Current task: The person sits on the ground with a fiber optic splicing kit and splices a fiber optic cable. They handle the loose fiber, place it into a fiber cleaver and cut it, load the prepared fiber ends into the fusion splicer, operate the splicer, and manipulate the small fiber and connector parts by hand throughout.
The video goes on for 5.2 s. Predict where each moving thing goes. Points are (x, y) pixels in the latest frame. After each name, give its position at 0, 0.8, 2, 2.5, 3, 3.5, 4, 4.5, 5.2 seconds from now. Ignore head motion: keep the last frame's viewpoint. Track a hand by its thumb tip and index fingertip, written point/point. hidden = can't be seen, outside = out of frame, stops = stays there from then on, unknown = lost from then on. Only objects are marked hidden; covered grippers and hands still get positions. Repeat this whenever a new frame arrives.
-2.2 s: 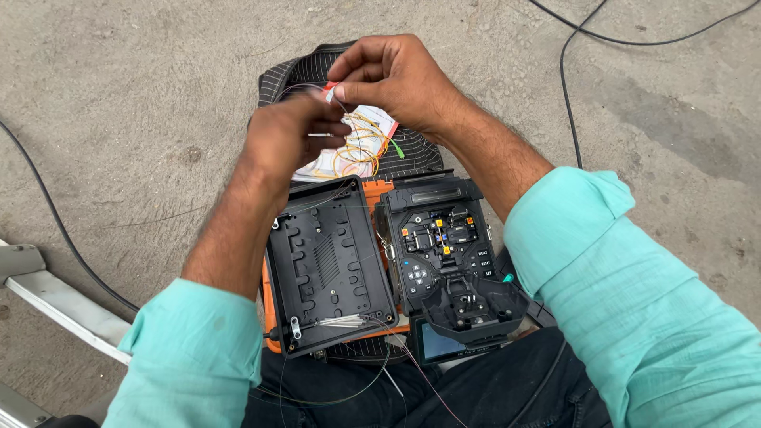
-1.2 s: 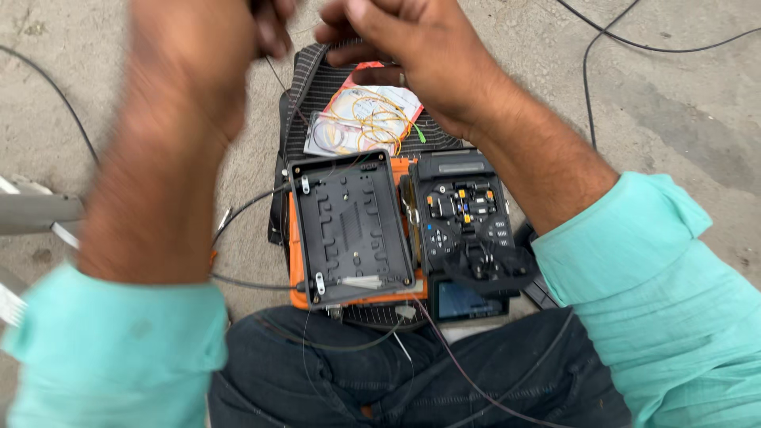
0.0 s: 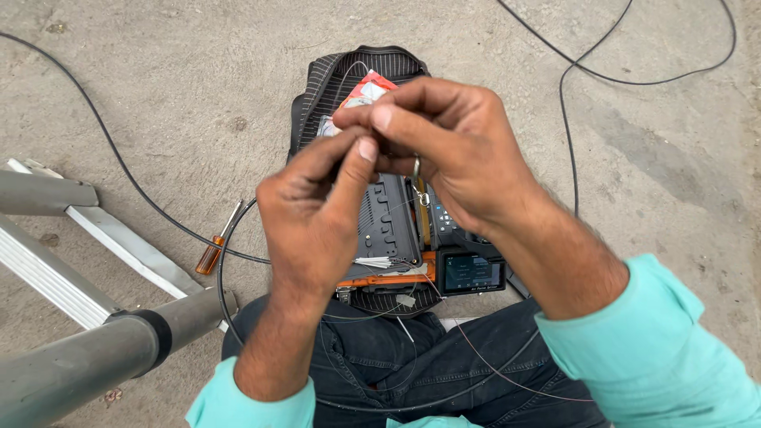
thin optical fiber strand: (366, 128) (387, 213) (390, 210) (391, 212) (389, 213) (387, 204) (391, 201) (398, 201) (456, 137)
left hand: (366, 149)/(372, 132) (372, 228)/(378, 220) (377, 229)/(383, 221) (377, 228)/(383, 220) (374, 226)/(381, 216) (377, 224)/(382, 216) (384, 225)/(385, 213) (377, 218)/(381, 212) (395, 127)/(433, 123)
right hand: (388, 111)/(370, 114) (409, 200)/(391, 204) (405, 199)/(391, 196) (410, 201)/(393, 203) (411, 200)/(394, 203) (404, 197)/(402, 191) (413, 198)/(402, 186) (424, 188)/(409, 180) (589, 39)/(590, 29)

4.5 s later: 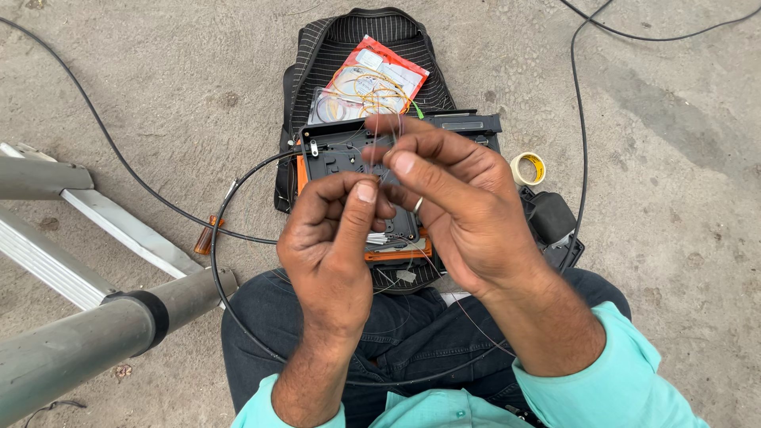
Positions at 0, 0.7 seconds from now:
thin optical fiber strand: (384, 174) (436, 98)
left hand: (363, 192)/(369, 186) (370, 90)/(416, 85)
right hand: (409, 158)/(393, 150) outside

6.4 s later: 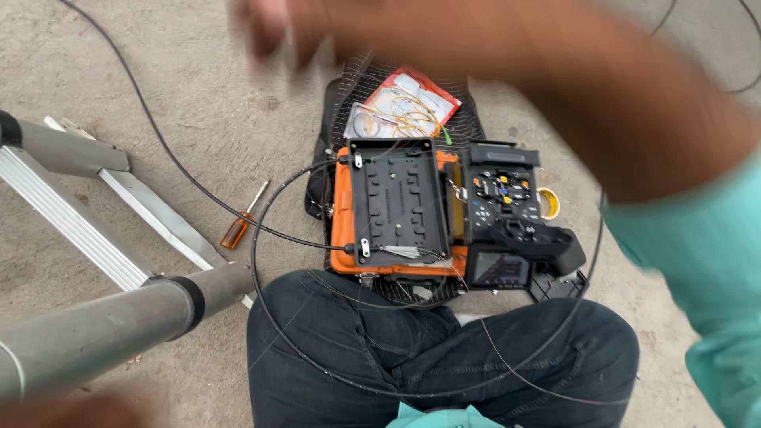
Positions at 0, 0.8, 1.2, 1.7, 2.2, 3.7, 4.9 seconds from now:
thin optical fiber strand: hidden (485, 349) (592, 389) (545, 423) (590, 427) outside outside
left hand: (251, 324)/(279, 304) (386, 362)/(382, 358) (572, 413)/(561, 347) outside/(533, 423) outside outside outside

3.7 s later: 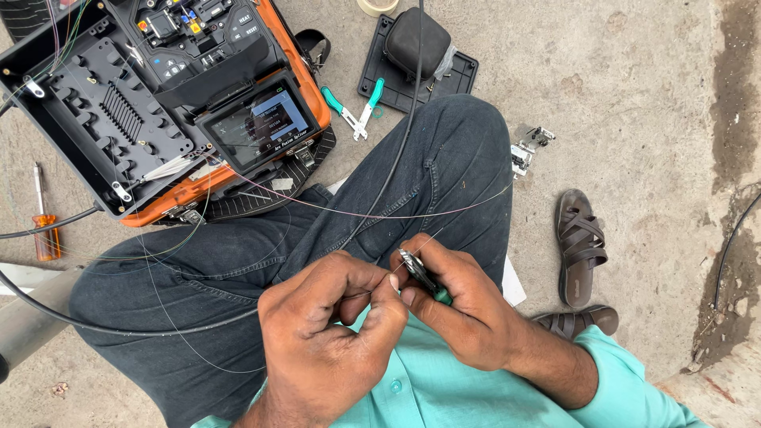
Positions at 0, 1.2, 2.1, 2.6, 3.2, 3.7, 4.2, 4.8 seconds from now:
thin optical fiber strand: (396, 270) (430, 284) (386, 279) (337, 280) (409, 265) (431, 274) (425, 266) (436, 258)
dark green-handled fiber stripper: (426, 278) (502, 251) (427, 278) stops
silver fiber cleaver: (527, 151) (527, 151) (527, 151) (525, 155) (581, 175) (455, 223) (446, 230) (451, 224)
left hand: (391, 286)/(382, 294) (411, 297)/(406, 302) (374, 288)/(368, 278) (323, 284)/(313, 280) (398, 268)/(393, 254) (425, 293)/(422, 269) (418, 287)/(415, 264) (430, 280)/(427, 257)
right hand: (405, 294)/(402, 281) (440, 300)/(472, 257) (446, 288)/(447, 263) (488, 161)/(542, 133) (568, 212)/(581, 143) (459, 265)/(446, 185) (449, 284)/(443, 196) (450, 269)/(451, 198)

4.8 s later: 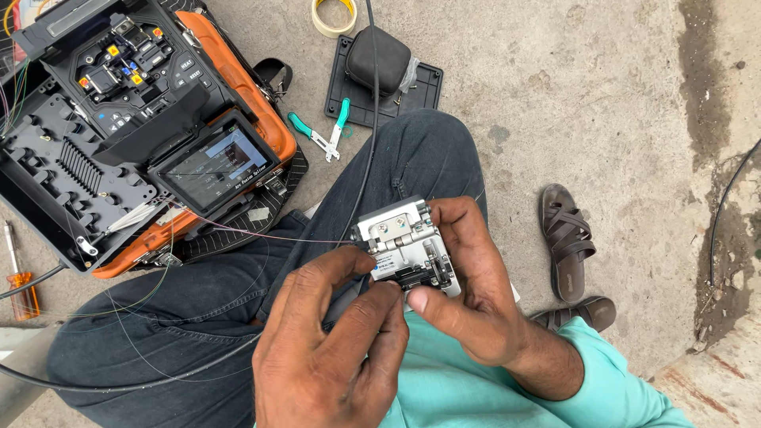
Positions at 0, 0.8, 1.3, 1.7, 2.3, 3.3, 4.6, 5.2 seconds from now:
thin optical fiber strand: (402, 285) (373, 281) (347, 244) (347, 246) (353, 240) hidden (289, 313) (358, 257)
silver fiber cleaver: (408, 253) (394, 252) (377, 214) (379, 215) (389, 223) (409, 205) (528, 124) (511, 144)
left hand: (399, 308)/(391, 286) (369, 289)/(347, 259) (350, 254)/(361, 219) (344, 257)/(350, 231) (357, 264)/(365, 201) (392, 210)/(379, 148) (262, 310)/(259, 298) (314, 275)/(332, 259)
right hand: (420, 293)/(415, 219) (410, 309)/(400, 213) (386, 273)/(384, 176) (384, 276)/(381, 178) (383, 271)/(384, 172) (374, 252)/(395, 119) (488, 127)/(535, 83) (399, 264)/(380, 219)

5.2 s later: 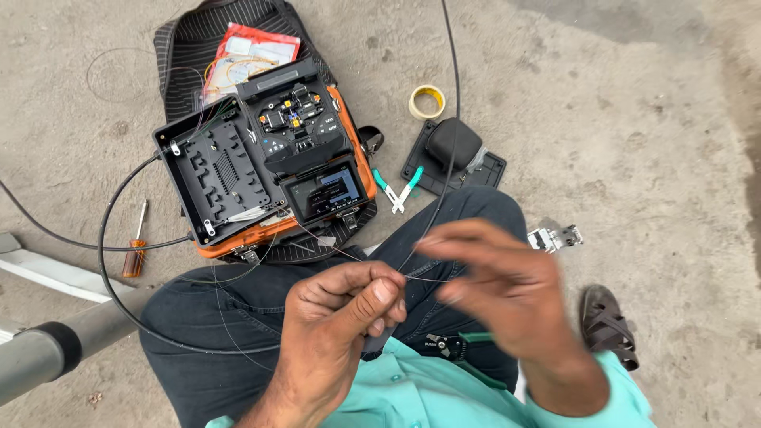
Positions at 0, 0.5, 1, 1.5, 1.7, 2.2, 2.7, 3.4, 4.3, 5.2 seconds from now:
thin optical fiber strand: (416, 278) hidden hidden hidden hidden (336, 46) (333, 40) (342, 95) (334, 110) (334, 111)
left hand: (380, 282)/(395, 276) (314, 325)/(329, 303) unknown
right hand: (448, 292)/(442, 251) (582, 78)/(550, 101) outside outside (357, 35)/(362, 28) (345, 53)/(342, 43) (346, 48)/(343, 33) (356, 91)/(354, 84) (352, 119)/(347, 110) (350, 118)/(346, 111)

